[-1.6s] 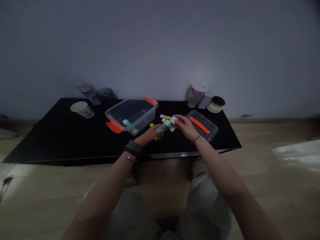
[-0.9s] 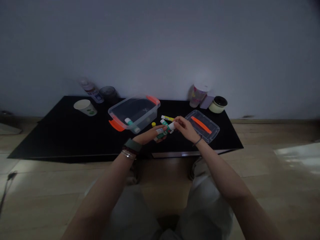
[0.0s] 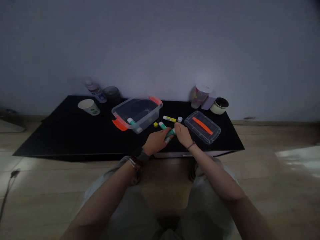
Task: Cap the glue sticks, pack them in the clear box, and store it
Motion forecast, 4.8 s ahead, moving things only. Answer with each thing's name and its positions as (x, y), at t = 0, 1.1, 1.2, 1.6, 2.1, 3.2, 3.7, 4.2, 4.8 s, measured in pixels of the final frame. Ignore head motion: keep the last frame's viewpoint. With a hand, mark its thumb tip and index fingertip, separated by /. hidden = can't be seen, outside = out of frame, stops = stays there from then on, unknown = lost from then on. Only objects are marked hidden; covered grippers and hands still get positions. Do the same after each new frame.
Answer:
green and white glue stick: (170, 135) (172, 137) (169, 135) (169, 129) (141, 105) hidden (136, 121) stops
white glue stick cap: (175, 130) (175, 129) (175, 129) (174, 125) (136, 97) hidden (134, 118) stops
left hand: (172, 137)/(172, 133) (174, 138)/(174, 135) (174, 135)/(175, 136) (171, 132)/(171, 126) (143, 106)/(136, 95) (147, 118)/(141, 114) (164, 133)/(165, 132) (163, 126)/(163, 131) (169, 129)/(166, 132)
right hand: (176, 124)/(174, 131) (175, 126)/(177, 132) (174, 126)/(176, 131) (176, 123)/(175, 123) (169, 129)/(169, 126) (168, 132)/(169, 131) (164, 132)/(168, 129) (164, 131)/(165, 133) (182, 124)/(178, 115)

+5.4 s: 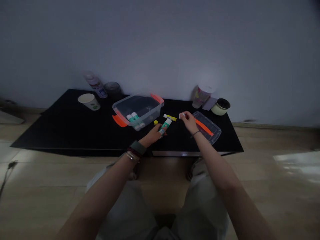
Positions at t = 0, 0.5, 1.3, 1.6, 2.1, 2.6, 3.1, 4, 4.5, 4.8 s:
green and white glue stick: (165, 127) (168, 130) (169, 134) (168, 135) (168, 137) (170, 135) (169, 134) (149, 99) (144, 108) (144, 111)
white glue stick cap: (181, 116) (177, 118) (176, 130) (174, 129) hidden hidden hidden (153, 90) (143, 105) (142, 106)
left hand: (169, 127)/(165, 129) (172, 128)/(168, 133) (175, 134)/(171, 139) (171, 135)/(171, 131) (172, 137)/(172, 138) (173, 136)/(172, 134) (172, 135)/(170, 129) (153, 101)/(150, 98) (144, 113)/(141, 102) (144, 115)/(142, 109)
right hand: (180, 114)/(181, 115) (177, 115)/(178, 117) (174, 123)/(178, 129) (173, 123)/(173, 128) (173, 126)/(175, 133) (173, 122)/(175, 130) (173, 122)/(175, 129) (178, 120)/(177, 121) (173, 124)/(174, 123) (173, 126)/(173, 124)

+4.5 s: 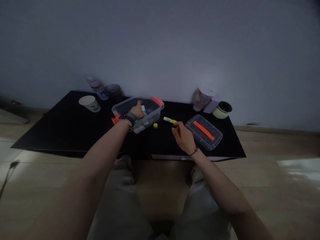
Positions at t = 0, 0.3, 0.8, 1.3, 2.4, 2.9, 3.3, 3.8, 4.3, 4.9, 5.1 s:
green and white glue stick: (144, 111) (144, 114) (142, 117) (140, 122) stops
white glue stick cap: (143, 107) (142, 109) (140, 112) (137, 118) stops
yellow glue stick: (170, 121) (170, 121) (170, 121) (170, 121) (170, 121) (169, 131) (173, 132) (173, 132) stops
yellow glue stick cap: (155, 125) (155, 125) (155, 125) hidden (155, 126) (163, 130) (169, 131) hidden hidden hidden hidden
left hand: (144, 116)/(142, 105) (143, 117)/(142, 112) (143, 117)/(141, 111) (163, 126)/(166, 125) (155, 121)/(157, 126) (165, 126)/(163, 130) (170, 127)/(170, 132) (169, 128)/(168, 133) (168, 126)/(168, 131) stops
right hand: (173, 128)/(173, 127) (172, 130)/(173, 128) (172, 131)/(173, 128) (171, 130)/(173, 128) (171, 125)/(171, 122) (173, 135)/(169, 130) (173, 135)/(176, 132) (175, 133)/(176, 132) (175, 130)/(175, 131) (172, 133)/(175, 131) (169, 134)/(172, 133)

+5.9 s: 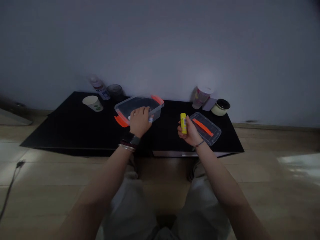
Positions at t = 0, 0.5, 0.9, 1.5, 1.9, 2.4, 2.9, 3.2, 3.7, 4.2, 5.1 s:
yellow glue stick: (183, 124) (184, 120) (168, 121) (167, 129) (179, 128) stops
yellow glue stick cap: (183, 115) (180, 114) (158, 115) (160, 126) (173, 127) (173, 127) (173, 127) (173, 127) hidden hidden hidden
clear box with orange latches: (139, 111) (147, 114) (165, 123) (166, 124) stops
clear lid with orange handle: (203, 127) (203, 127) (203, 127) (203, 127) (204, 127) (205, 128) (210, 114) (196, 111) (170, 114) (167, 120) (167, 121)
left hand: (153, 116)/(151, 111) (143, 126)/(148, 122) (156, 134)/(160, 134) (158, 137)/(163, 136) (163, 139)/(163, 137) (162, 132)/(163, 134) (150, 117)/(152, 114) (146, 113)/(149, 113) (139, 108)/(148, 111) (144, 112)/(146, 111) (149, 118)/(148, 109)
right hand: (184, 114)/(180, 123) (183, 116)/(184, 118) (167, 117)/(171, 117) (169, 126)/(170, 126) (204, 125)/(205, 122) (205, 130)/(208, 127) (210, 116)/(209, 114) (192, 112)/(192, 108) (178, 118)/(177, 114) (174, 124)/(172, 119) (169, 119)/(174, 110)

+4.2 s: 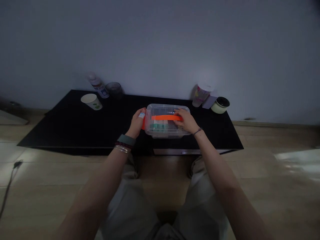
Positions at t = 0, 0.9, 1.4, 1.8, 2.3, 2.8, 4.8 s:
left hand: (144, 110)/(146, 109) (149, 117)/(148, 107) (150, 116)/(148, 107) unknown
right hand: (175, 122)/(172, 117) (170, 117)/(174, 108) (185, 108)/(184, 106) (184, 120)/(190, 115) (185, 116)/(188, 111) (186, 116)/(190, 110) unknown

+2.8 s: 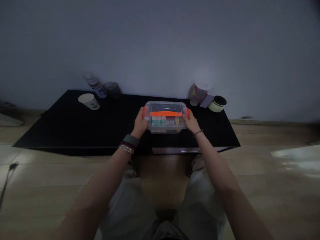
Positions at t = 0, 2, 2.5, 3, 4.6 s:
clear box with orange latches: (166, 119) (166, 119) (166, 119) (166, 119) (190, 169)
clear lid with orange handle: (166, 114) (166, 115) (166, 115) (166, 115) (189, 164)
white-fronted drawer: (186, 150) hidden hidden (192, 168) (194, 185)
left hand: (148, 116)/(143, 106) (154, 127)/(160, 120) (164, 157)/(171, 152) (164, 172)/(167, 171) (167, 191)/(170, 192)

